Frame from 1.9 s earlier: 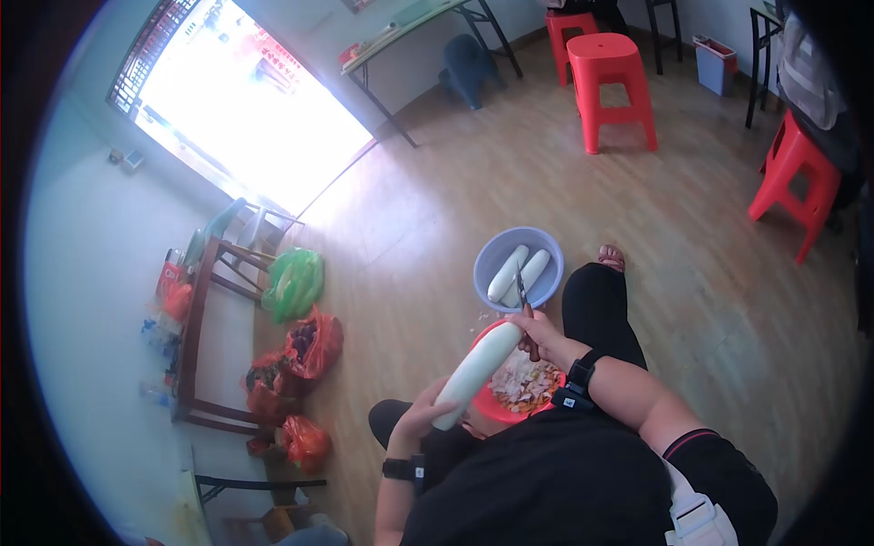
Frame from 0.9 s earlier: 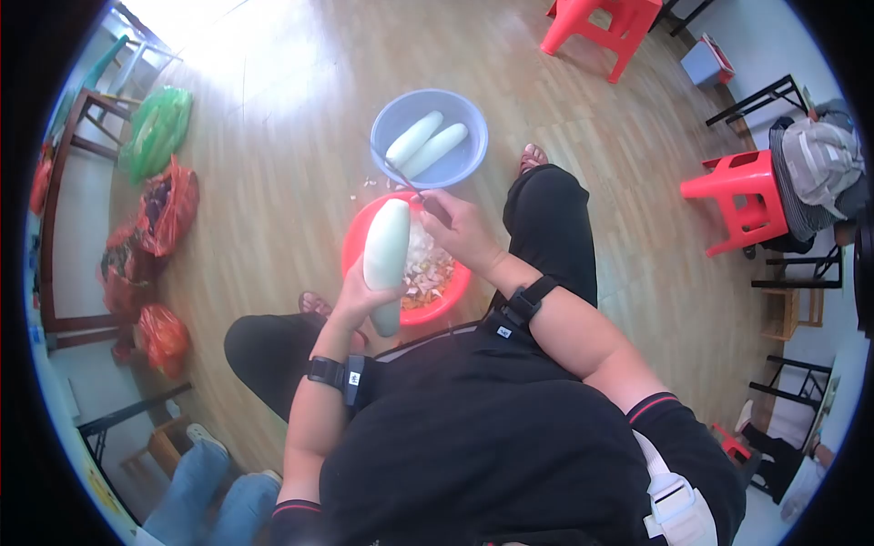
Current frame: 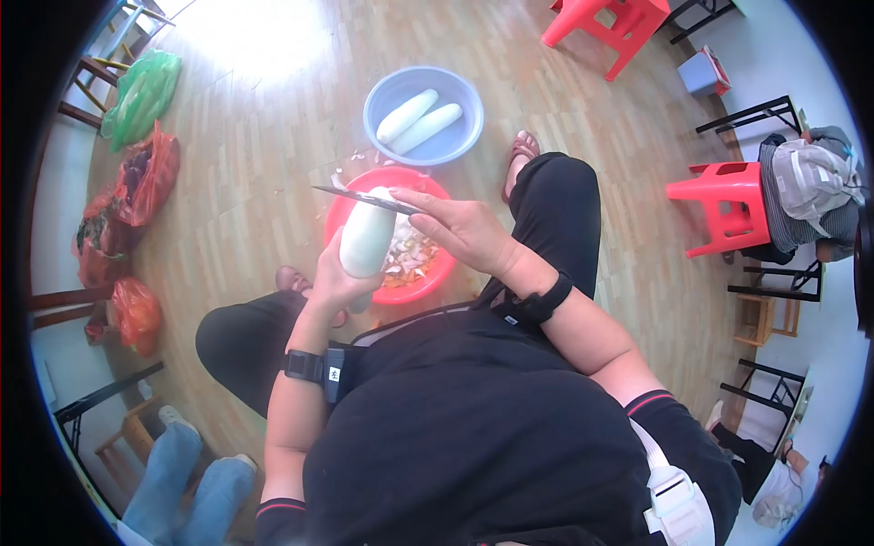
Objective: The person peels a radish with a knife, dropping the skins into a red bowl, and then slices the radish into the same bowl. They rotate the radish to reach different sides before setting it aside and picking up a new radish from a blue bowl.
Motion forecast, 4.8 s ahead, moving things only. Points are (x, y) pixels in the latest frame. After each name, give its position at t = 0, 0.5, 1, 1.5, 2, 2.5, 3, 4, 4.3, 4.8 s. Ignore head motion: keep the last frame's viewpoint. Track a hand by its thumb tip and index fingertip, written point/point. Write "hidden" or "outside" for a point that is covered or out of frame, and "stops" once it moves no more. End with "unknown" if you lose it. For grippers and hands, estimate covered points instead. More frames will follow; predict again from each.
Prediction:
peeled white radish: (366, 243) (353, 254) (351, 266) (358, 278) (358, 287) (367, 287) (362, 287) (357, 283) (369, 284) (374, 291)
knife with brown handle: (389, 205) (388, 210) (380, 248) (384, 282) (400, 247) (366, 292) (404, 246) (392, 242) (372, 282) (377, 294)
left hand: (383, 269)/(367, 229) (371, 286)/(355, 237) (371, 299)/(354, 243) (376, 318)/(358, 257) (372, 330)/(361, 266) (378, 326)/(363, 268) (375, 329)/(360, 263) (377, 330)/(368, 276) (378, 328)/(372, 272) (380, 329)/(376, 280)
right hand: (414, 223)/(398, 196) (416, 235)/(399, 204) (405, 267)/(399, 219) (417, 299)/(411, 239) (424, 267)/(426, 215) (400, 310)/(388, 253) (429, 265)/(429, 217) (425, 259)/(412, 210) (411, 285)/(389, 233) (412, 299)/(391, 248)

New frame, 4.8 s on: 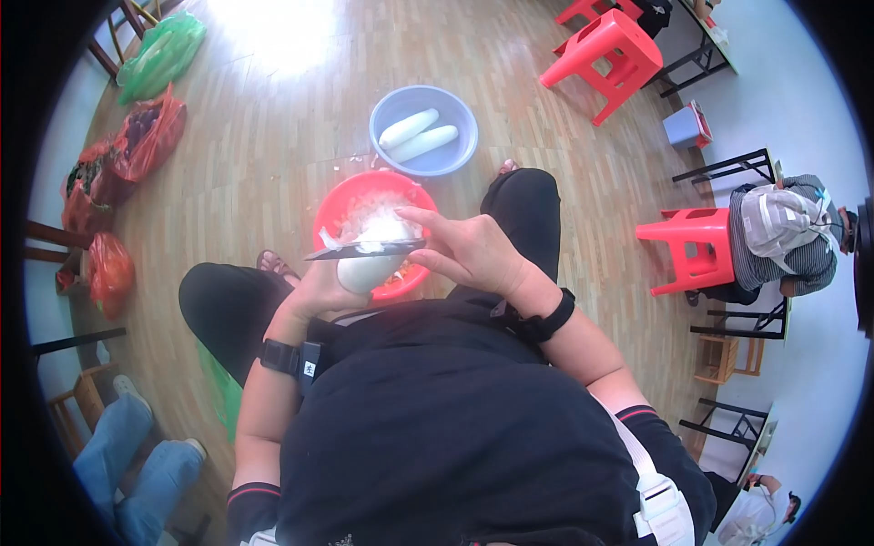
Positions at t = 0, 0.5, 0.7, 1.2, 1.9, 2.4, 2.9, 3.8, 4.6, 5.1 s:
peeled white radish: (371, 259) (369, 255) (373, 254) (374, 257) (360, 239) (360, 239) (363, 241) (364, 245) (368, 265) (370, 261)
knife with brown handle: (384, 248) (414, 222) (413, 214) (394, 233) (382, 220) (377, 215) (375, 219) (373, 231) (391, 221) (387, 255)
left hand: (372, 295)/(374, 251) (370, 294)/(370, 234) (370, 294)/(372, 236) (376, 292)/(374, 238) (368, 272)/(359, 225) (367, 270)/(360, 226) (373, 276)/(366, 221) (376, 285)/(372, 230) (374, 298)/(379, 244) (381, 300)/(383, 242)
right hand: (414, 258)/(404, 210) (437, 233)/(434, 199) (435, 233)/(431, 200) (416, 246)/(412, 200) (407, 240)/(409, 197) (401, 237)/(404, 194) (403, 237)/(399, 191) (396, 249)/(393, 199) (409, 235)/(409, 192) (411, 264)/(399, 218)

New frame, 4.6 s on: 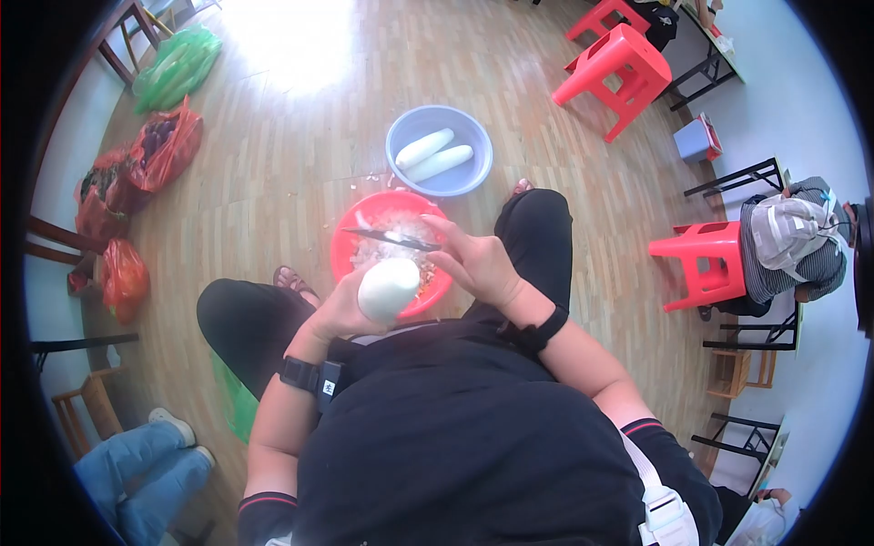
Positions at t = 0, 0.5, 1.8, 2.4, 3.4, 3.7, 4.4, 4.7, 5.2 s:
peeled white radish: (388, 287) (389, 282) (391, 284) (391, 281) (387, 276) (380, 272) (389, 276) (374, 261) (343, 248)
knife with brown handle: (411, 244) (407, 279) (431, 265) (422, 269) (415, 260) (427, 232) (422, 247) (449, 230) (453, 230)
left hand: (393, 319)/(398, 266) (399, 321)/(402, 265) (394, 323)/(398, 276) (387, 315)/(395, 267) (386, 308)/(385, 257) (384, 303)/(377, 253) (382, 303)/(381, 259) (376, 297)/(363, 244) (362, 269)/(336, 242)
right hand: (428, 259)/(428, 216) (431, 288)/(419, 242) (453, 276)/(449, 233) (441, 277)/(439, 232) (434, 274)/(434, 234) (451, 254)/(455, 224) (444, 266)/(451, 233) (451, 249)/(452, 230) (451, 251)/(449, 226)

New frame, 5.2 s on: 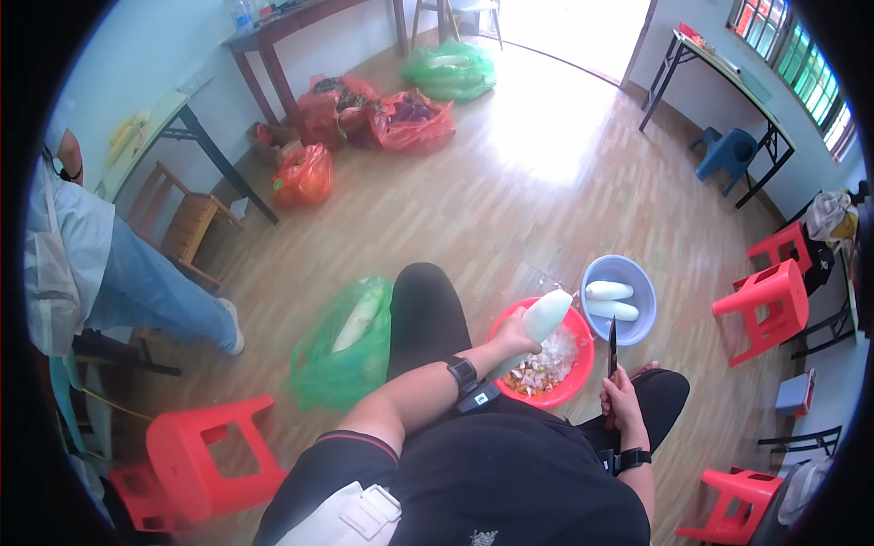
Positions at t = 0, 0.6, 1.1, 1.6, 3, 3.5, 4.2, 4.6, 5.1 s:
peeled white radish: (535, 325) (539, 329) (539, 321) (547, 328) (546, 345) (546, 347) (536, 352) (536, 356) (535, 344)
knife with brown handle: (613, 366) (626, 356) (623, 359) (618, 361) (594, 338) (592, 337) (584, 342) (581, 350) (602, 357)
left hand: (539, 349)/(531, 317) (537, 352)/(529, 320) (535, 351)/(529, 319) (547, 353)/(541, 317) (546, 366)/(550, 339) (547, 367)/(550, 340) (535, 370)/(543, 341) (535, 375)/(541, 349) (533, 366)/(542, 334)
right hand: (604, 379)/(610, 362) (608, 372)/(607, 374) (605, 378)/(603, 376) (606, 374)/(601, 375) (594, 349)/(603, 337) (592, 351)/(602, 337) (585, 359)/(594, 339) (583, 365)/(587, 349) (604, 365)/(602, 355)

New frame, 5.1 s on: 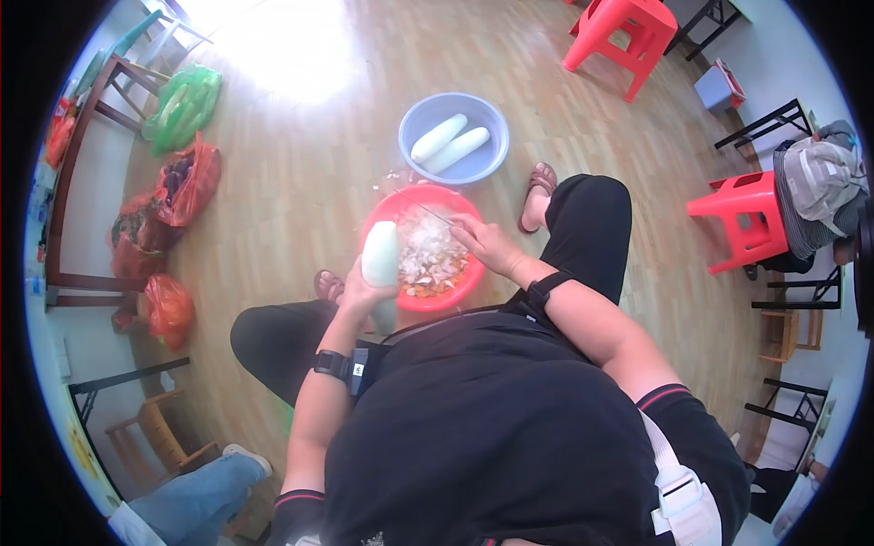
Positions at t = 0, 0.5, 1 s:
knife with brown handle: (449, 222) (404, 227) (407, 225)
left hand: (397, 290)/(381, 254) (415, 278)/(398, 246) (412, 283)/(401, 251)
right hand: (454, 230)/(451, 219) (421, 245)/(419, 222) (422, 241)/(429, 225)

